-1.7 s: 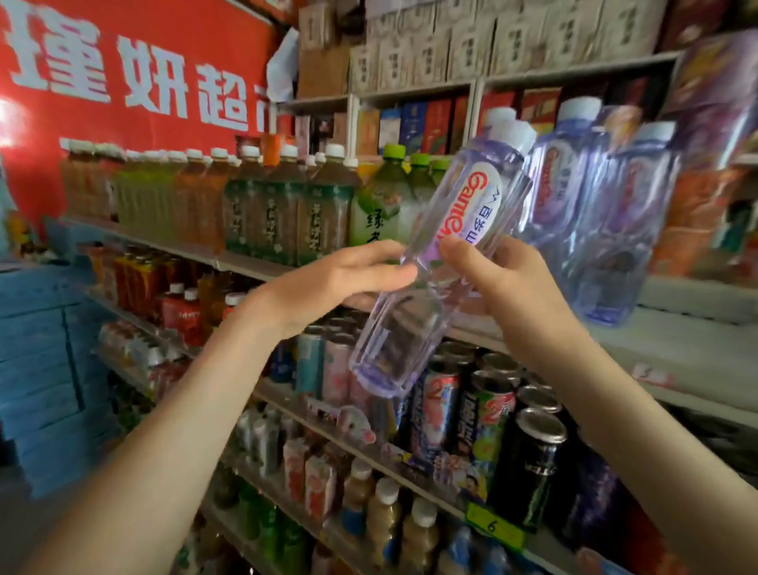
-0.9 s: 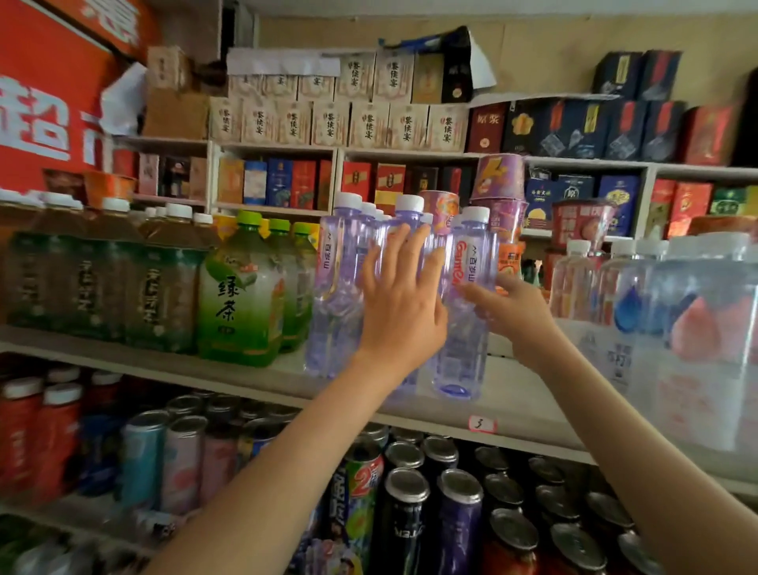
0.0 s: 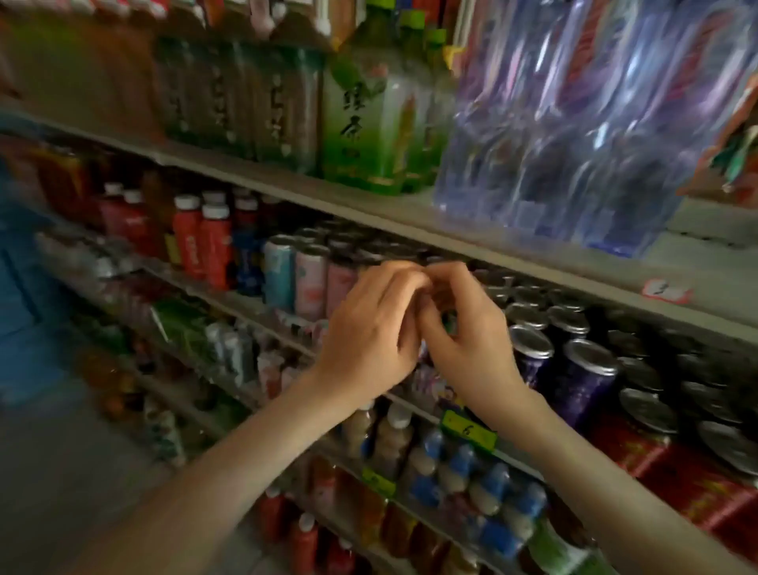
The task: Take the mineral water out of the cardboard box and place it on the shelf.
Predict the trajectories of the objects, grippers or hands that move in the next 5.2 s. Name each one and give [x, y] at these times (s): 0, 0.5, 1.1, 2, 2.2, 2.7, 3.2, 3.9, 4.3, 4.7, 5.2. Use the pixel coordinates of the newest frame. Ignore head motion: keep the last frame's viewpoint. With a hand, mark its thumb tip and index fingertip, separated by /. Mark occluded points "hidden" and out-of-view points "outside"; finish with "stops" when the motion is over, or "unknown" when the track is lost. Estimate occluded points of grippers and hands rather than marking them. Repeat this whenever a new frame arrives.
clear purple Ganten water bottle: hidden hidden outside outside [202, 519] [327, 278] [641, 63] outside [710, 109] [735, 93] [735, 93]
left hand: [418, 302]/[427, 285] outside outside outside [215, 570]/[221, 547] [289, 300]/[304, 288] [514, 106]/[531, 101] [677, 114]/[676, 97] [646, 131]/[663, 99] [584, 176]/[596, 153] [282, 368]/[291, 360]
right hand: [418, 294]/[411, 282] outside outside outside [186, 545]/[181, 552] [300, 314]/[299, 287] [578, 139]/[562, 130] [669, 155]/[720, 90] [654, 148]/[694, 107] [622, 184]/[669, 136] [292, 373]/[291, 361]

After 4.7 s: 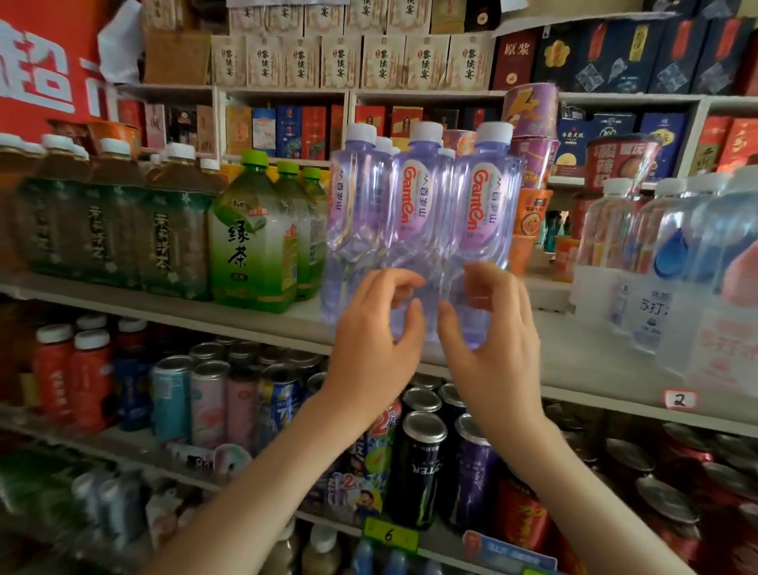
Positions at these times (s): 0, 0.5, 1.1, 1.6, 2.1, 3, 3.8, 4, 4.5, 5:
clear purple Ganten water bottle: outside outside outside outside outside [231, 405] [587, 200] [588, 221] [525, 241] [541, 233]
left hand: [416, 298]/[421, 280] [169, 524]/[181, 510] outside outside outside [208, 426]/[219, 404] [500, 155]/[505, 116] [529, 162]/[543, 139] [531, 203]/[529, 202] [553, 197]/[560, 211]
right hand: [442, 302]/[463, 267] [182, 527]/[181, 512] outside outside outside [197, 443]/[222, 390] [574, 211]/[571, 190] [562, 221]/[579, 208] [510, 244]/[517, 233] [549, 213]/[560, 180]

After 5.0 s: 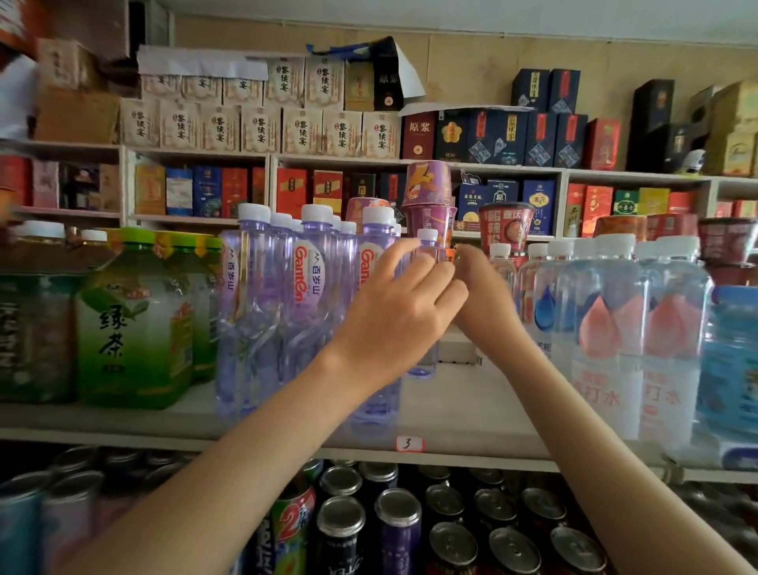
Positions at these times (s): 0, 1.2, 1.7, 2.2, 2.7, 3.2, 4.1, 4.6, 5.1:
clear purple Ganten water bottle: outside outside outside outside outside [156, 496] [432, 319] [454, 310] [433, 308]
left hand: [430, 274]/[440, 284] outside outside outside outside [89, 423]/[83, 454] [379, 255]/[383, 243] [428, 259]/[409, 234] [407, 258]/[407, 247]
right hand: [435, 283]/[442, 253] outside outside outside outside [107, 498]/[123, 478] [427, 297]/[415, 306] [430, 288]/[459, 288] [425, 304]/[426, 290]

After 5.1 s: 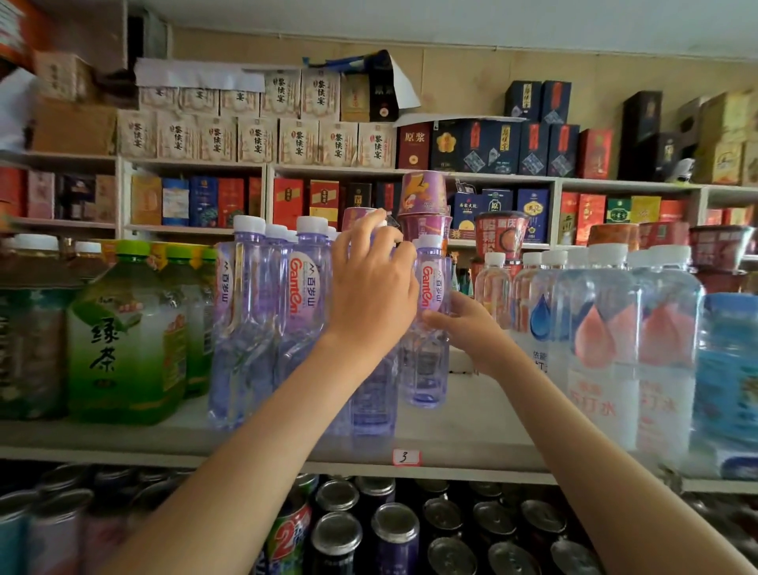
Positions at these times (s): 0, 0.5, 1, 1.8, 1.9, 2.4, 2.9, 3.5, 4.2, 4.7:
clear purple Ganten water bottle: hidden hidden hidden hidden hidden outside outside [166, 460] [436, 309] [445, 330]
left hand: [401, 271]/[401, 260] [319, 408]/[321, 376] outside unknown
right hand: [420, 316]/[421, 302] [326, 416]/[327, 399] outside outside outside outside outside [108, 503]/[134, 440] [420, 311]/[417, 292] [424, 325]/[431, 308]

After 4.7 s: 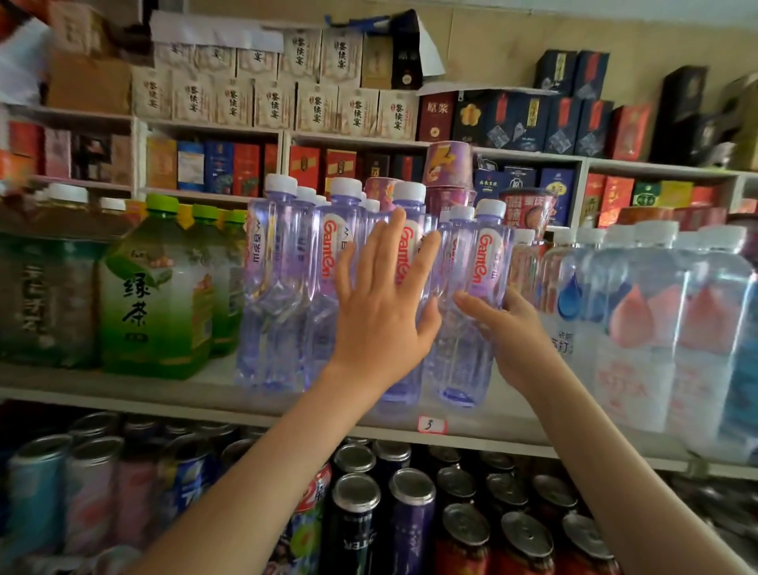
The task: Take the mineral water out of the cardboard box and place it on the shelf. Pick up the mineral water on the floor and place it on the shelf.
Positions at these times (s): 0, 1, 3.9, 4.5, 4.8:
clear purple Ganten water bottle: [474, 303] [454, 294] stops
clear purple Ganten water bottle: hidden hidden outside [553, 277] [538, 265]
left hand: [428, 293]/[425, 233] [376, 518]/[381, 486] [286, 455]/[279, 463] [423, 283]/[397, 244] [449, 313]/[413, 234]
right hand: [454, 298]/[460, 281] [387, 523]/[386, 506] outside/[264, 516] [511, 333]/[489, 295] [502, 305]/[498, 280]

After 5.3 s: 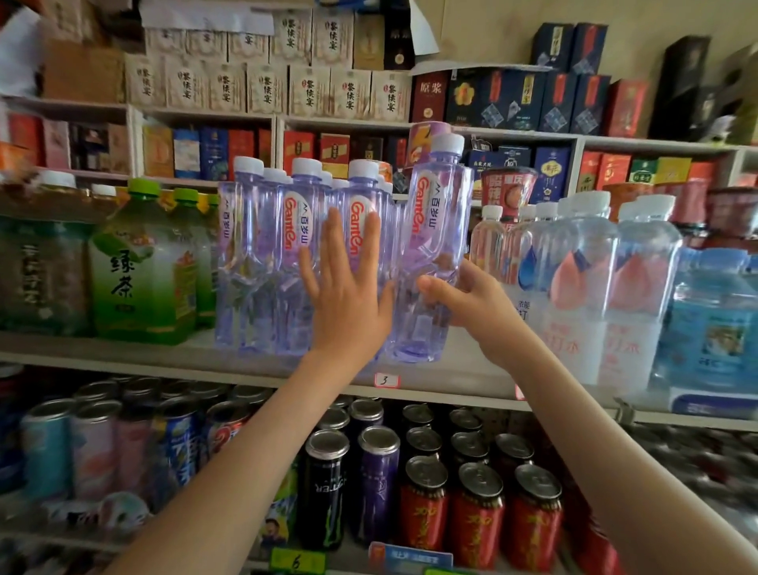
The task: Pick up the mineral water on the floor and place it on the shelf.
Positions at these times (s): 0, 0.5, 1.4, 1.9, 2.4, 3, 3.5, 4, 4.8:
clear purple Ganten water bottle: [429, 251] [413, 271] stops
clear purple Ganten water bottle: hidden hidden hidden outside outside outside outside [261, 556] [520, 223]
left hand: [391, 278]/[365, 215] [383, 268]/[364, 215] [344, 481]/[341, 438] outside outside outside outside [289, 478]/[267, 493] [439, 269]/[419, 209]
right hand: [420, 278]/[427, 273] [400, 295]/[405, 274] [329, 483]/[328, 460] outside outside outside outside outside/[261, 511] [492, 258]/[499, 238]

